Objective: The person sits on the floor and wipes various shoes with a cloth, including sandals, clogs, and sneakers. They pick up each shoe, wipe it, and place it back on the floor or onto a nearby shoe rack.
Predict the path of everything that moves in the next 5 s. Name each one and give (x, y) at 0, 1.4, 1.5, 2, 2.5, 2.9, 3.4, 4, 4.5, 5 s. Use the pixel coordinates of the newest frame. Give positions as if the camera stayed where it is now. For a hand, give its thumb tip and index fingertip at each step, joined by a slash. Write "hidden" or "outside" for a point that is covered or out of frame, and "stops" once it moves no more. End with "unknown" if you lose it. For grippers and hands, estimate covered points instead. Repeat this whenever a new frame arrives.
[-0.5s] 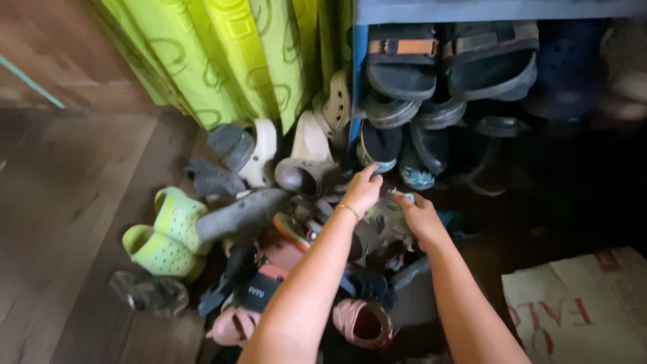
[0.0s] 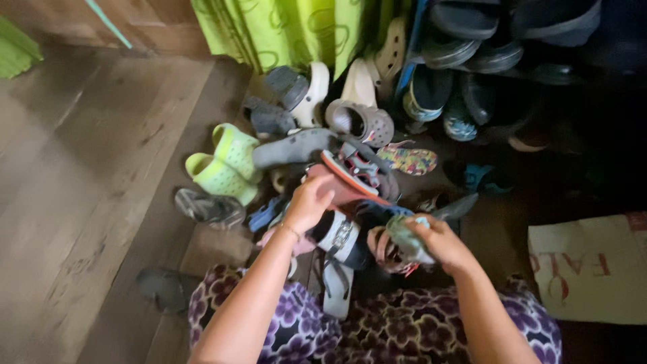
green and light blue cloth: (408, 239) (372, 246) (371, 246) (370, 239) (351, 206) (414, 198) (440, 186) (421, 141) (413, 152) (421, 173)
black slip-on sneaker with cream sole: hidden hidden hidden hidden (326, 215) (350, 206) (349, 225) (365, 219) (372, 235) (371, 248)
small pink clog: (283, 241) (283, 241) (289, 236) (280, 227) (252, 264) stops
left hand: (332, 195)/(331, 179) (283, 220)/(279, 213) (284, 230)/(275, 225) (273, 211)/(274, 213) (327, 195)/(326, 185) (322, 185)/(321, 174) (313, 221)/(356, 226) (334, 225)/(362, 220) (348, 276)/(362, 233) (332, 294)/(354, 244)
right hand: (412, 224)/(404, 224) (384, 230)/(378, 226) (382, 229)/(376, 224) (378, 228)/(373, 221) (341, 219)/(347, 189) (390, 205)/(402, 176) (435, 184)/(441, 162) (415, 141)/(418, 130) (406, 165)/(412, 149) (430, 162)/(433, 152)

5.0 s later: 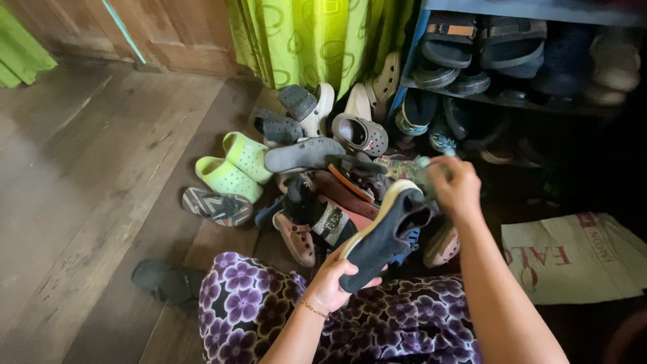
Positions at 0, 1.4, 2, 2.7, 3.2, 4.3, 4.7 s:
green and light blue cloth: (423, 174) (371, 219) (420, 178) (383, 196) (396, 173) (419, 162) (396, 193)
black slip-on sneaker with cream sole: (385, 233) (358, 196) (379, 216) (379, 223) (369, 209) (390, 209) (369, 185)
left hand: (353, 270)/(369, 231) (333, 212)/(357, 206) (358, 229)/(373, 219) (368, 245)/(374, 219) (359, 234)/(368, 204) (369, 249)/(377, 217) (360, 213)/(359, 184)
right hand: (430, 165)/(432, 157) (358, 244)/(362, 240) (415, 190)/(424, 181) (382, 212)/(378, 197) (387, 198)/(396, 178) (410, 177)/(420, 161) (388, 213)/(391, 204)

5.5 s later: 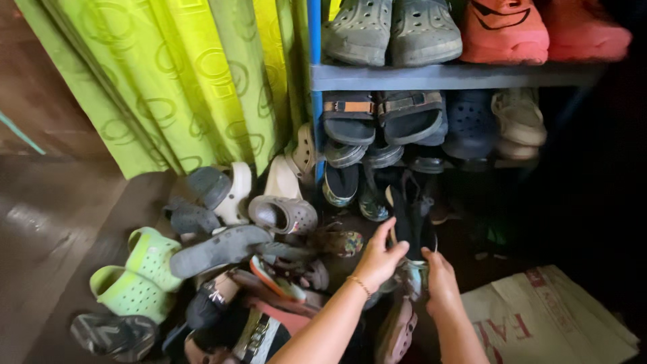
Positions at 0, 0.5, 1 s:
black slip-on sneaker with cream sole: (412, 217) (400, 191) (404, 189)
left hand: (403, 243)/(392, 220) (402, 213)/(391, 193) (399, 209)/(390, 196)
right hand: (428, 249)/(419, 246) (410, 200)/(403, 203) (406, 203)/(404, 208)

